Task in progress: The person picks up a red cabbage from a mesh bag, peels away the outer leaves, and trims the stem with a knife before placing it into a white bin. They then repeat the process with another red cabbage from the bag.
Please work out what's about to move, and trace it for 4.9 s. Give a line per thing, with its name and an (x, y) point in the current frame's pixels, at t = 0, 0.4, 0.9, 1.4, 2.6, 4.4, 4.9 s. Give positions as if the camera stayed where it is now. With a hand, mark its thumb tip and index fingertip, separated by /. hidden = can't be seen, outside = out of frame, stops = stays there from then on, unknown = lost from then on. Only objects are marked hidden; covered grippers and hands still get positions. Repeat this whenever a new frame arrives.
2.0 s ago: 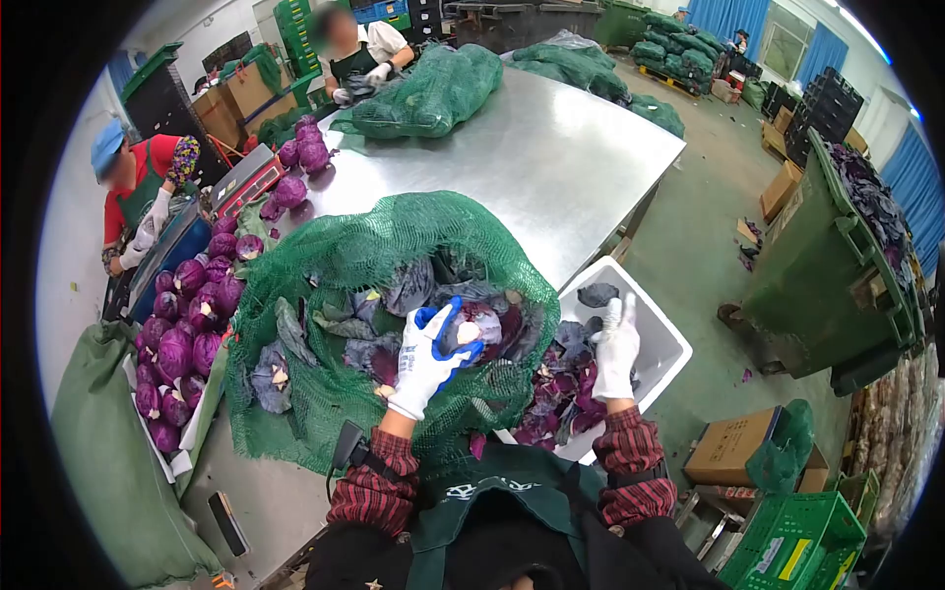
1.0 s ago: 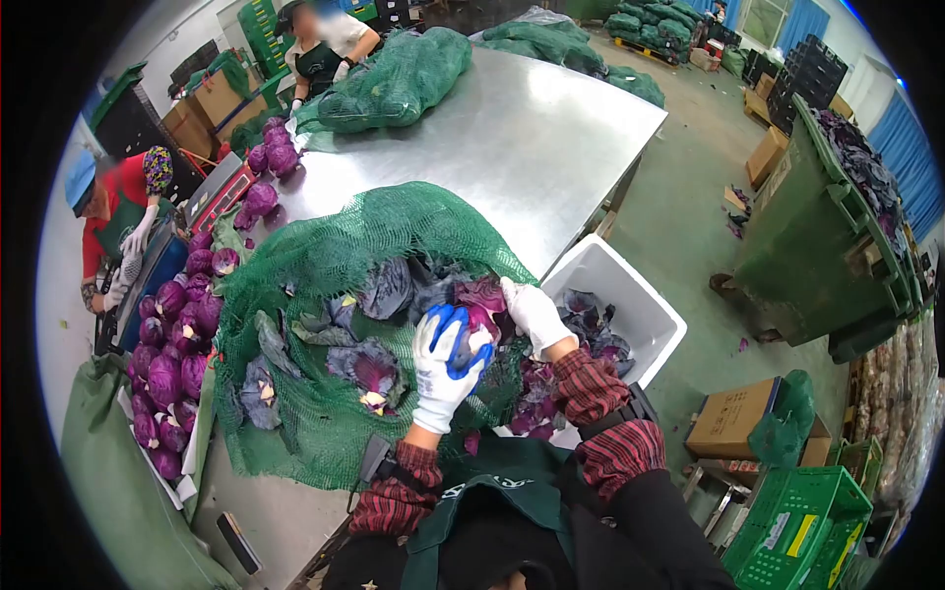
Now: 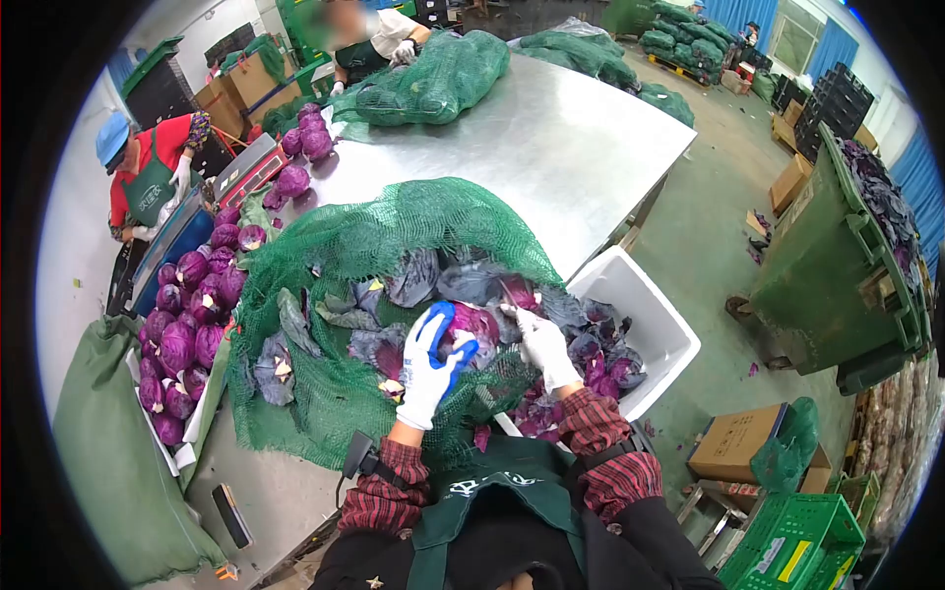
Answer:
red cabbage: (468, 333) (456, 318) (458, 315) (482, 317) (470, 332) (458, 331) (448, 332)
knife: (509, 305) (487, 327) (503, 347) (525, 345) (502, 283) (531, 290) (457, 305)
left hand: (466, 343)/(449, 308) (429, 307)/(430, 287) (437, 299)/(440, 282) (448, 302)/(448, 284) (468, 332)/(455, 308) (458, 318)/(449, 294) (455, 324)/(432, 290)
right hand: (518, 310)/(504, 307) (503, 353)/(499, 324) (518, 359)/(514, 342) (539, 361)/(536, 370) (507, 291)/(500, 312) (507, 313)/(506, 323) (473, 327)/(487, 291)

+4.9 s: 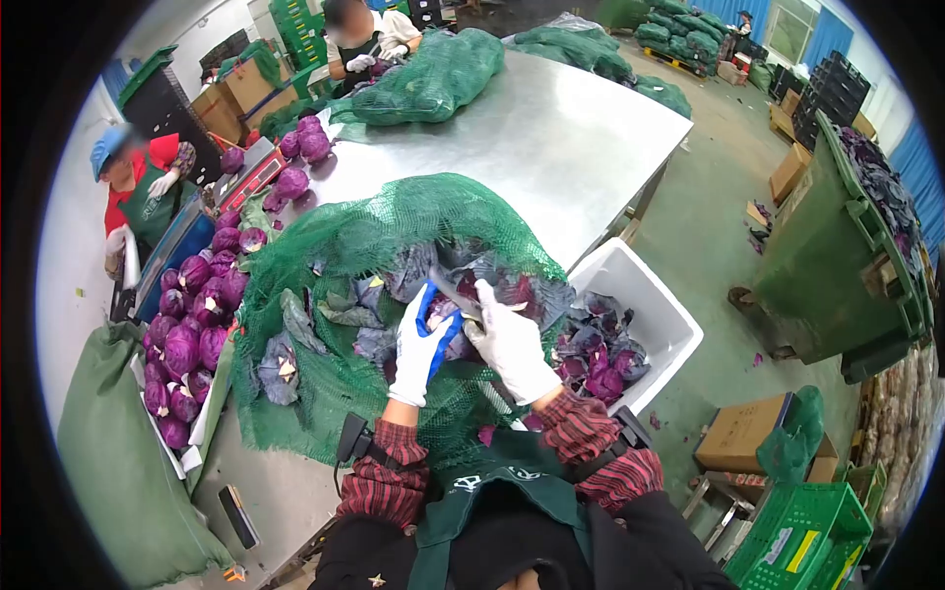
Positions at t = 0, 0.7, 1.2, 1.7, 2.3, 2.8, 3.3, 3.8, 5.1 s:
red cabbage: (449, 326) (450, 323) (433, 317) (456, 328) (482, 334) (477, 332) (475, 331) (465, 337) (476, 342)
knife: (456, 298) (486, 300) (525, 297) (520, 293) (493, 298) (552, 280) (539, 281) (497, 294) hidden
left hand: (455, 318)/(432, 284) (448, 320)/(429, 287) (418, 308)/(419, 281) (454, 344)/(442, 293) (498, 365)/(477, 303) (482, 356)/(462, 300) (476, 355)/(460, 300) (478, 357)/(448, 300) (487, 375)/(467, 311)
right hand: (473, 320)/(486, 283) (469, 328)/(483, 341) (511, 321)/(513, 322) (508, 307)/(516, 303) (499, 314)/(507, 299) (534, 304)/(542, 310) (533, 304)/(538, 310) (475, 326)/(496, 331) (492, 329)/(494, 299)

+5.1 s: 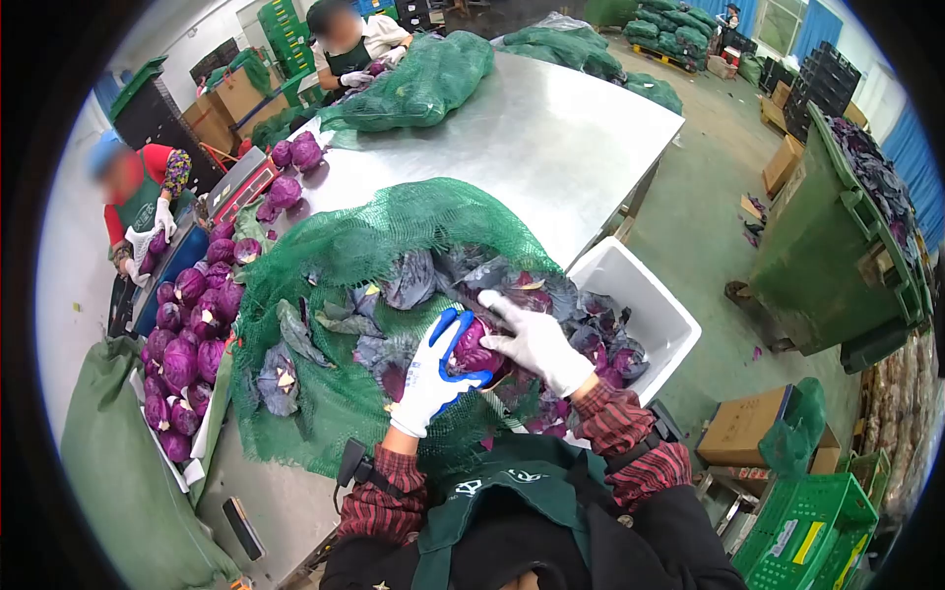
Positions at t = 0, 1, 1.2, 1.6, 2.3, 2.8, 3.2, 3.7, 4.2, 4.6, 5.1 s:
red cabbage: (474, 348) (450, 346) (461, 345) (514, 332) (469, 316) (374, 316) (199, 306) (180, 311) stops
knife: hidden (526, 305) (545, 299) (616, 278) (653, 282) (509, 296) (450, 329) (461, 328) (465, 303) (521, 251) (557, 215)
left hand: (487, 380)/(464, 317) (447, 350)/(430, 308) (467, 356)/(441, 303) (524, 355)/(500, 283) (443, 316)/(489, 292) (307, 338)/(337, 298) (166, 338)/(176, 309) (184, 313)/(189, 293) (394, 363)/(391, 332) (422, 343)/(419, 314) (391, 309)/(389, 300)
right hand: (490, 334)/(491, 303) (520, 326)/(524, 325) (499, 339)/(512, 301) (585, 301)/(581, 314) (630, 303)/(639, 295) (496, 323)/(501, 314) (451, 340)/(456, 324) (453, 335)/(462, 326) (466, 330)/(470, 323) (510, 278)/(520, 268) (497, 239)/(514, 210)

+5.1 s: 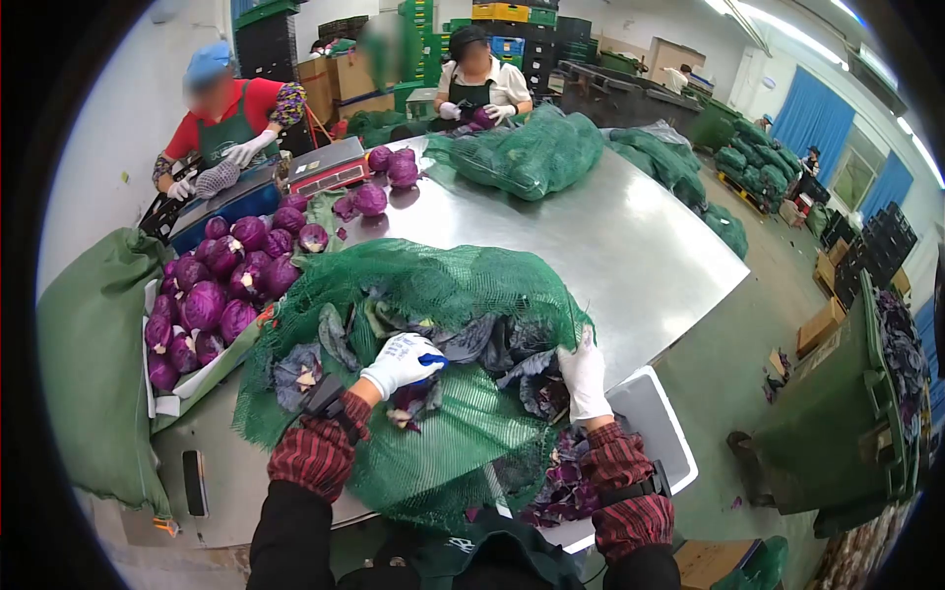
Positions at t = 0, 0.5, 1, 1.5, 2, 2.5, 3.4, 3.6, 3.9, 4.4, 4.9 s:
red cabbage: (465, 339) (461, 331) (474, 379) (500, 379) (516, 403) (503, 403) (512, 418) (508, 415) (482, 409) (490, 407) (502, 410)
knife: (620, 341) (660, 320) (518, 372) (548, 361) (570, 367) (564, 374) (552, 389) (525, 378) (594, 402) (573, 397) (546, 390)
green mesh bag: (421, 369) (443, 369) (435, 366) stops
left hand: (441, 368)/(441, 358) (476, 322)/(469, 286) (464, 400)/(460, 370) (466, 399)/(465, 371) (531, 413)/(542, 382) (506, 406)/(505, 372) (529, 440)/(537, 388) (527, 440)/(535, 389) (484, 415)/(486, 374) (499, 415)/(499, 373) (520, 436)/(527, 383)
right hand: (561, 344)/(585, 322) (629, 323)/(625, 323) (492, 376)/(495, 390) (533, 378)/(535, 380) (566, 389)/(560, 389) (499, 421)/(550, 384) (536, 409)/(534, 419) (535, 408)/(537, 413) (570, 414)/(573, 416) (545, 412)/(550, 419) (525, 413)/(529, 418)

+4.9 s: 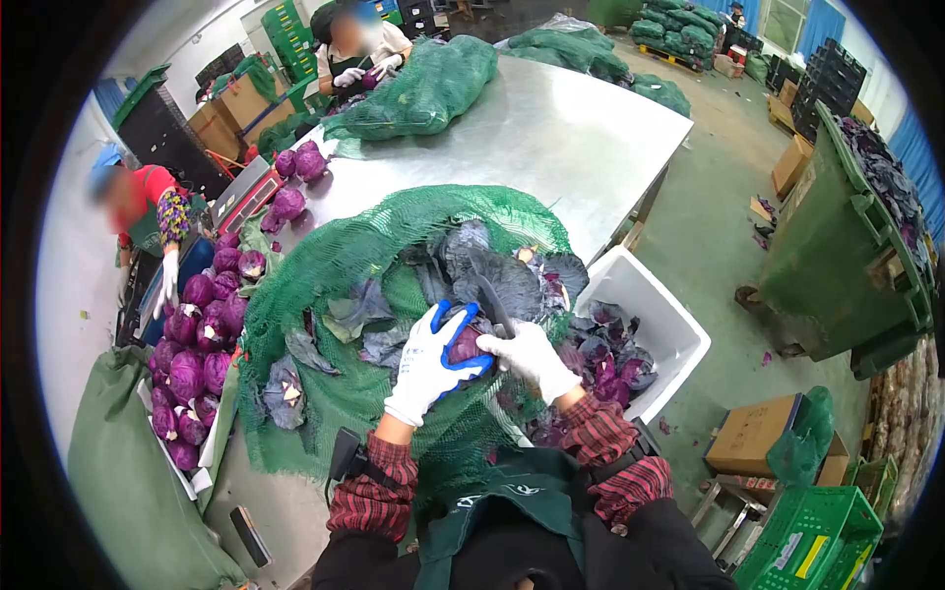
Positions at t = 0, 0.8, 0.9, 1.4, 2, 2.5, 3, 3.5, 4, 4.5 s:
red cabbage: (464, 344) (450, 341) (448, 330) (437, 331) (447, 330) (445, 337) (437, 347) (434, 352) (441, 347) (488, 340)
knife: (496, 307) (564, 299) (547, 302) (468, 317) (476, 322) (472, 324) (468, 325) (469, 329) hidden hidden
small leafy cabbage piece: (419, 395) (419, 395) (419, 395) (419, 395) (419, 395) (419, 395) (389, 403) (357, 410) (367, 420) (392, 446)
left hand: (483, 364)/(469, 307) (463, 357)/(449, 307) (459, 348)/(440, 299) (440, 325)/(420, 297) (452, 324)/(430, 293) (442, 332)/(424, 303) (434, 353)/(415, 323) (384, 417)/(371, 387) (443, 353)/(423, 313) (485, 339)/(478, 307)
right hand: (481, 339)/(494, 342) (540, 321)/(545, 310) (520, 341)/(522, 314) (476, 344)/(483, 345) (483, 343)/(487, 345) (476, 346)/(479, 345) (472, 345)/(474, 350) (475, 347)/(480, 334) (479, 340)/(479, 307) (568, 323)/(578, 295)

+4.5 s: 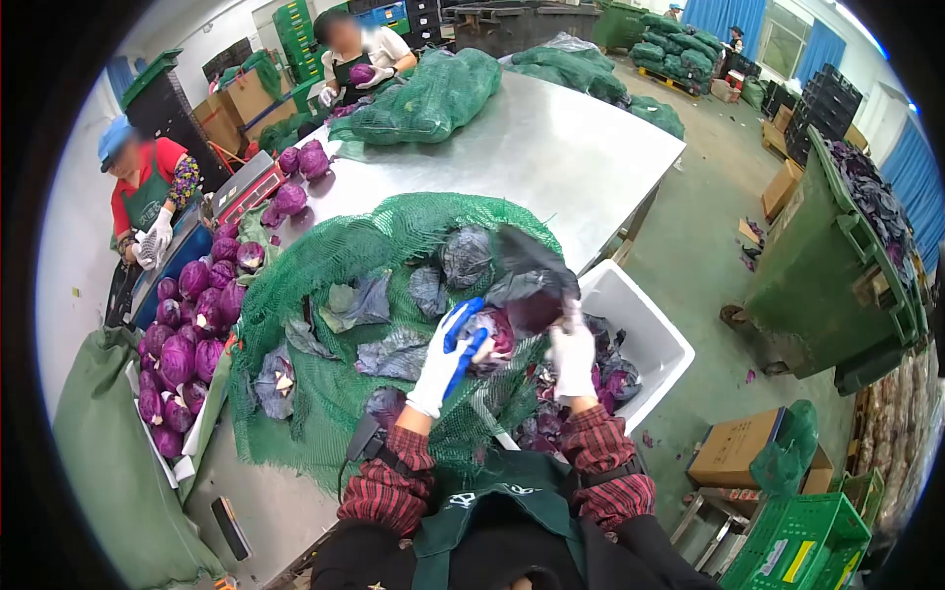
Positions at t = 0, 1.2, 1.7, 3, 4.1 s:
red cabbage: (483, 338) (496, 340) (461, 338) (457, 333) (464, 330)
knife: hidden (541, 296) hidden (501, 356) (474, 302)
left hand: (482, 334)/(476, 305) (495, 335)/(492, 309) (442, 334)/(434, 312) (450, 308)/(451, 295) (464, 319)/(457, 306)
right hand: (559, 326)/(569, 300) (532, 306)/(539, 310) (586, 308)/(593, 301) (506, 368)/(508, 365) (485, 322)/(492, 318)

